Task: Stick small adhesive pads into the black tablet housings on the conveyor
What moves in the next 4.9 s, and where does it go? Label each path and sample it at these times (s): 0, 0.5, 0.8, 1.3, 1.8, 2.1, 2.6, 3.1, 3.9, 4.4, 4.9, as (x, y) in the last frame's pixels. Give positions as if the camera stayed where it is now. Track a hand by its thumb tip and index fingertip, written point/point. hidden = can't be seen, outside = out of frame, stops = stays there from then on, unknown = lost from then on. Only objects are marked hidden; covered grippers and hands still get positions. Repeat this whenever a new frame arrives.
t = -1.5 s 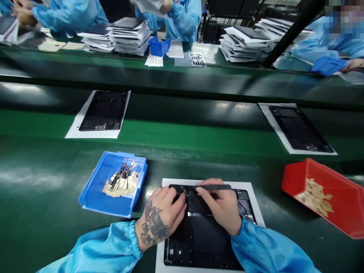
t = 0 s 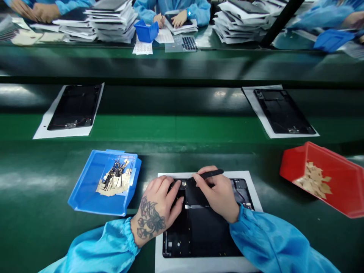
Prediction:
black tweezers: (206, 175) (213, 172) (212, 170) (201, 177) (200, 191) (199, 185) (220, 197) (196, 216) (171, 237) (178, 233) (180, 231)
black tablet housing on white sheet: (206, 218) (206, 218) (206, 218) (206, 218) (206, 218) (206, 218) (206, 218) (199, 202) (154, 108) stops
left hand: (180, 197)/(181, 182) (182, 198)/(188, 180) (178, 195)/(184, 181) (180, 196)/(187, 185) (179, 196)/(185, 187) (181, 198)/(186, 187) (184, 178)/(184, 172) (189, 181)/(189, 179) (152, 94)/(153, 80) (121, 177)/(119, 182) (121, 176)/(122, 177)
right hand: (196, 174)/(197, 176) (201, 170)/(205, 171) (204, 168)/(206, 169) (192, 178)/(191, 176) (189, 190)/(187, 189) (189, 184)/(188, 183) (207, 197)/(205, 193) outside (160, 245)/(163, 237) (173, 241)/(171, 237) (173, 238)/(171, 234)

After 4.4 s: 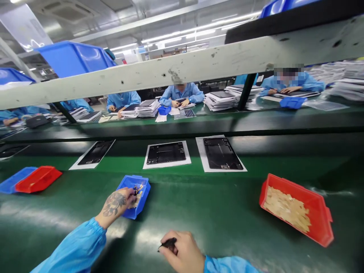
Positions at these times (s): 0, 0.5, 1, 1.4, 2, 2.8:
left hand: (135, 195)/(133, 199) (135, 196)/(135, 198) (131, 201)/(132, 201) (133, 200)/(134, 199) (132, 192)/(129, 197) (134, 191)/(136, 192)
right hand: (163, 249)/(162, 246) (162, 243)/(162, 243) (162, 242)/(162, 243) (163, 241)/(163, 243) (163, 241)/(162, 243) (166, 232)/(164, 244)

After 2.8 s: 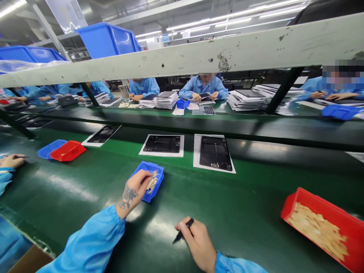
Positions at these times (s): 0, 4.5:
black tablet housing on white sheet: (215, 152) (210, 232)
small adhesive flex pad with thin wire: (154, 175) (171, 192)
left hand: (152, 178)/(154, 179) (169, 193)/(174, 191)

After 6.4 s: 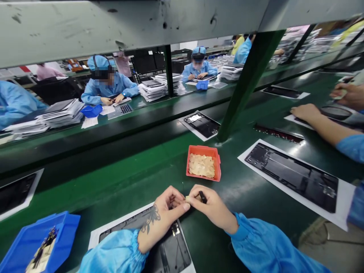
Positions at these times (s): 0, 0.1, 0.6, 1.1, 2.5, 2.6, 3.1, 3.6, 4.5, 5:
black tweezers: (202, 197) (204, 196) (206, 192) (207, 193) (223, 182) (220, 184) (215, 184) (212, 190) stops
small adhesive flex pad with thin wire: (185, 199) (187, 198) (191, 195) (191, 197) (202, 177) (200, 180) (197, 181) (198, 181) (197, 184) (195, 186)
left hand: (188, 202)/(182, 201) (190, 201)/(184, 204) (192, 197)/(188, 201) (192, 197)/(189, 202) (196, 166)/(198, 165) (197, 169)/(199, 174) (196, 179)/(196, 183) (197, 181)/(199, 184) (194, 185)/(195, 189) (190, 182)/(191, 188)
right hand: (187, 197)/(192, 204) (189, 196)/(194, 204) (192, 194)/(197, 200) (193, 195)/(198, 200) (209, 177)/(209, 183) (207, 179)/(207, 185) (202, 179)/(204, 186) (200, 183)/(198, 186) (200, 186)/(198, 191) (203, 189)/(204, 195)

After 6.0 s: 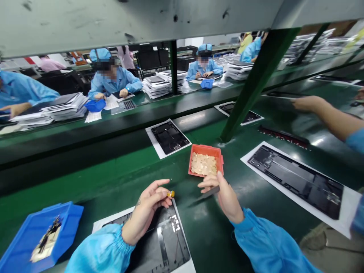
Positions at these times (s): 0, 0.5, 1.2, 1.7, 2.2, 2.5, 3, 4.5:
black tweezers: (207, 195) (157, 222) (131, 234) (127, 239) (166, 222) (145, 200) (115, 201) (123, 203)
small adhesive flex pad with thin wire: (171, 194) (133, 213) (119, 213) (118, 214) (133, 220) (129, 227) (100, 222) (110, 226)
left hand: (167, 191)/(169, 181) (125, 211)/(134, 193) (112, 212)/(125, 192) (114, 214)/(125, 193) (106, 210)/(114, 198) (104, 225)/(111, 214) (105, 241)/(116, 227) (107, 242)/(114, 232)
right hand: (217, 171)/(201, 186) (144, 227)/(139, 222) (138, 234)/(117, 243) (134, 236)/(112, 240) (162, 225)/(154, 223) (138, 200)/(148, 194) (110, 196)/(121, 195) (115, 207)/(123, 204)

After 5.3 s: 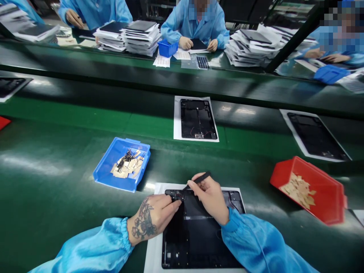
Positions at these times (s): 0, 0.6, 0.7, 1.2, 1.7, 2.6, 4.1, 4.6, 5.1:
black tweezers: (196, 181) (195, 182) (195, 182) (196, 184) (203, 191) (202, 182) (205, 198) (199, 204) (209, 185)
left hand: (175, 208)/(181, 202) (176, 207)/(180, 196) (176, 207)/(178, 194) (176, 206)/(177, 193) (177, 205)/(177, 193) (177, 206)/(177, 193) (177, 211)/(185, 196) stops
right hand: (189, 180)/(192, 181) (189, 182)/(192, 182) (189, 182)/(192, 182) (189, 184)/(191, 185) (196, 190)/(197, 191) (194, 181)/(197, 181) (194, 197)/(197, 197) (189, 202)/(188, 203) (199, 183)/(202, 184)

